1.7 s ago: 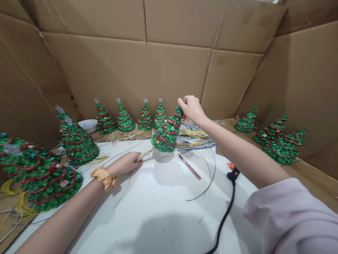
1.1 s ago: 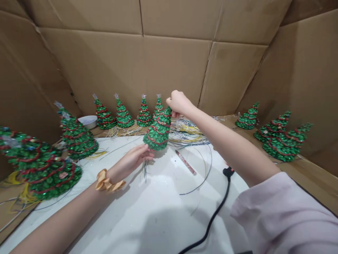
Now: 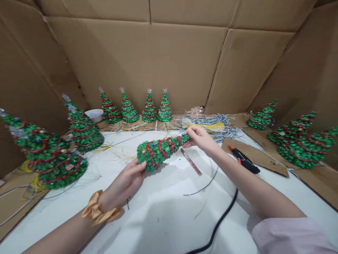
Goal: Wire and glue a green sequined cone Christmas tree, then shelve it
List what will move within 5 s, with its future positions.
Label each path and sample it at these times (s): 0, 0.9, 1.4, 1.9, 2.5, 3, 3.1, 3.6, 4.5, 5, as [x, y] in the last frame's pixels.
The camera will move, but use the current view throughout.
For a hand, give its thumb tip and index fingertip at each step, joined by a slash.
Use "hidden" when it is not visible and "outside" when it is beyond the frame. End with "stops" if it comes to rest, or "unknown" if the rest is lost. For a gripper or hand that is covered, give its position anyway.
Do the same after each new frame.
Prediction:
green sequined cone Christmas tree: [159, 151] hidden hidden [143, 148] [149, 153] [150, 151] stops
yellow and white wire: [211, 168] [211, 168] [212, 165] [217, 155] [237, 103] [200, 129] [199, 142] [197, 150] [187, 138] [190, 138]
thin dark wire: [213, 177] [213, 177] [213, 177] [220, 172] [200, 143] [215, 148] [203, 165] stops
right hand: [187, 130]/[187, 133] [222, 131]/[220, 134] [206, 151]/[204, 149] [210, 136]/[206, 137] [239, 103]/[237, 105] [204, 124]/[205, 122] [202, 132]/[203, 128] [183, 176]/[181, 173] [187, 149]/[182, 152] [184, 149]/[183, 150]

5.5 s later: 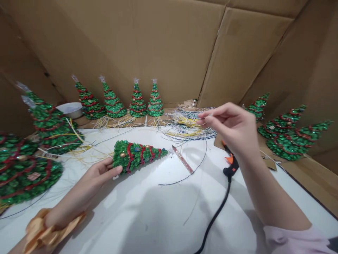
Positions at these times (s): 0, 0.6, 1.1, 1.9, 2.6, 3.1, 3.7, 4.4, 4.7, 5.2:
yellow and white wire: [200, 126] [207, 131] [192, 182] [178, 194] [179, 187] [196, 203] [190, 207] hidden outside [155, 156]
right hand: [206, 119]/[209, 120] [211, 115]/[216, 118] [177, 144]/[180, 149] [169, 159]/[168, 166] [169, 156]/[169, 163] [175, 144]/[179, 151] [166, 152]/[173, 162] [166, 155]/[164, 156] [163, 158]/[167, 165] [167, 156]/[169, 166]

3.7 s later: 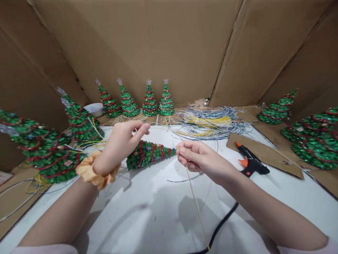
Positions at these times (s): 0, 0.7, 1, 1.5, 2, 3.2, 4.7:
yellow and white wire: [196, 201] [71, 249] [85, 241] [165, 151] [154, 150] [156, 147] [159, 161]
left hand: [151, 127]/[148, 135] [148, 129]/[154, 136] [175, 161]/[173, 171] [157, 151]/[156, 160] [147, 152]/[140, 161] [132, 162]/[134, 155] [149, 152]/[143, 157]
right hand: [175, 148]/[182, 158] [175, 151]/[173, 152] [172, 153]/[176, 160] [176, 152]/[178, 162] [164, 152]/[163, 158] [155, 157]/[156, 158] [159, 150]/[157, 152]

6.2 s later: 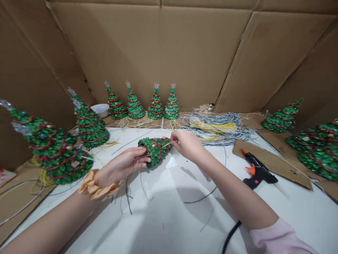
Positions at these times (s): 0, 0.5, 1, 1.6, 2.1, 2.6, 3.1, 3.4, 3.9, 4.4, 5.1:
yellow and white wire: [167, 145] [164, 148] [163, 149] [165, 149] [138, 153] [126, 149] [126, 155] [126, 154] [123, 158] [124, 162] [130, 162]
left hand: [150, 152]/[149, 152] [150, 156]/[150, 160] [146, 151]/[146, 152] [143, 151]/[144, 151] [135, 150]/[139, 148] [131, 149]/[134, 149] [133, 150]/[137, 150] [137, 150]/[139, 149] [145, 151]/[145, 161] [149, 155]/[150, 155] [150, 154]/[149, 158]
right hand: [175, 141]/[173, 144] [171, 147]/[168, 148] [169, 149]/[169, 149] [172, 149]/[171, 150] [169, 154]/[169, 155] [167, 151]/[165, 154] [164, 150]/[164, 152] [162, 151]/[161, 153] [164, 150]/[162, 153] stops

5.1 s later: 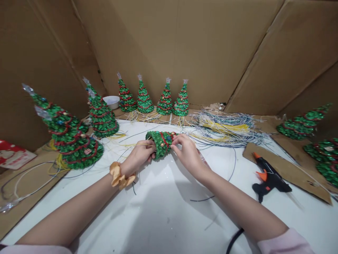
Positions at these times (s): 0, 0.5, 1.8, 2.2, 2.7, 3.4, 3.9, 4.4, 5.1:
green sequined cone Christmas tree: [162, 144] [160, 143] [160, 145] [159, 144] [164, 143] [183, 144] [187, 147] stops
yellow and white wire: [138, 153] [141, 154] [141, 161] [137, 168] [154, 176] [173, 180] [178, 186] [184, 182] [181, 179]
left hand: [157, 148]/[156, 151] [158, 146]/[157, 148] [155, 145]/[154, 152] [154, 146]/[154, 152] [167, 156]/[164, 161] [182, 167]/[188, 165] [180, 151]/[180, 149] [183, 150]/[182, 148] [178, 145]/[178, 143]
right hand: [173, 146]/[172, 147] [172, 145]/[172, 147] [173, 145]/[170, 147] [173, 145]/[170, 147] [181, 148]/[174, 150] [192, 159]/[191, 147] [194, 158]/[192, 147] [256, 176]/[255, 176] [269, 182]/[269, 180]

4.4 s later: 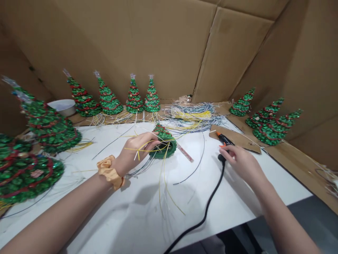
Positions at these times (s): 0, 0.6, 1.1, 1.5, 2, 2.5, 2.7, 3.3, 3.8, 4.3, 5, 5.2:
green sequined cone Christmas tree: [163, 141] [162, 142] [159, 141] [159, 140] [160, 141] [160, 142] [159, 142] [158, 140] stops
yellow and white wire: [164, 173] [160, 171] [153, 171] [151, 171] [153, 172] [154, 175] [156, 174] [147, 180] [139, 177] [138, 177] [132, 173] [135, 167]
black and orange glue gun: [226, 144] [229, 146] [228, 146] [238, 137] [235, 136] [211, 157] [194, 168] [163, 159] [161, 157] [160, 157] [161, 154] [169, 151]
left hand: [158, 144]/[156, 143] [152, 141]/[152, 140] [148, 138]/[147, 138] [146, 137]/[146, 137] [148, 137]/[147, 137] [148, 138]/[148, 138] [148, 139]/[149, 139] [147, 141]/[148, 140] stops
right hand: [219, 151]/[218, 151] [228, 152]/[228, 151] [225, 152]/[220, 154] [237, 147]/[236, 148] [235, 147]/[230, 149] [206, 170]/[205, 170] [193, 179]/[194, 178] [171, 166]/[175, 162] [170, 164]/[173, 162] [172, 165]/[174, 164] [167, 164]/[172, 162] [169, 161]/[175, 161]

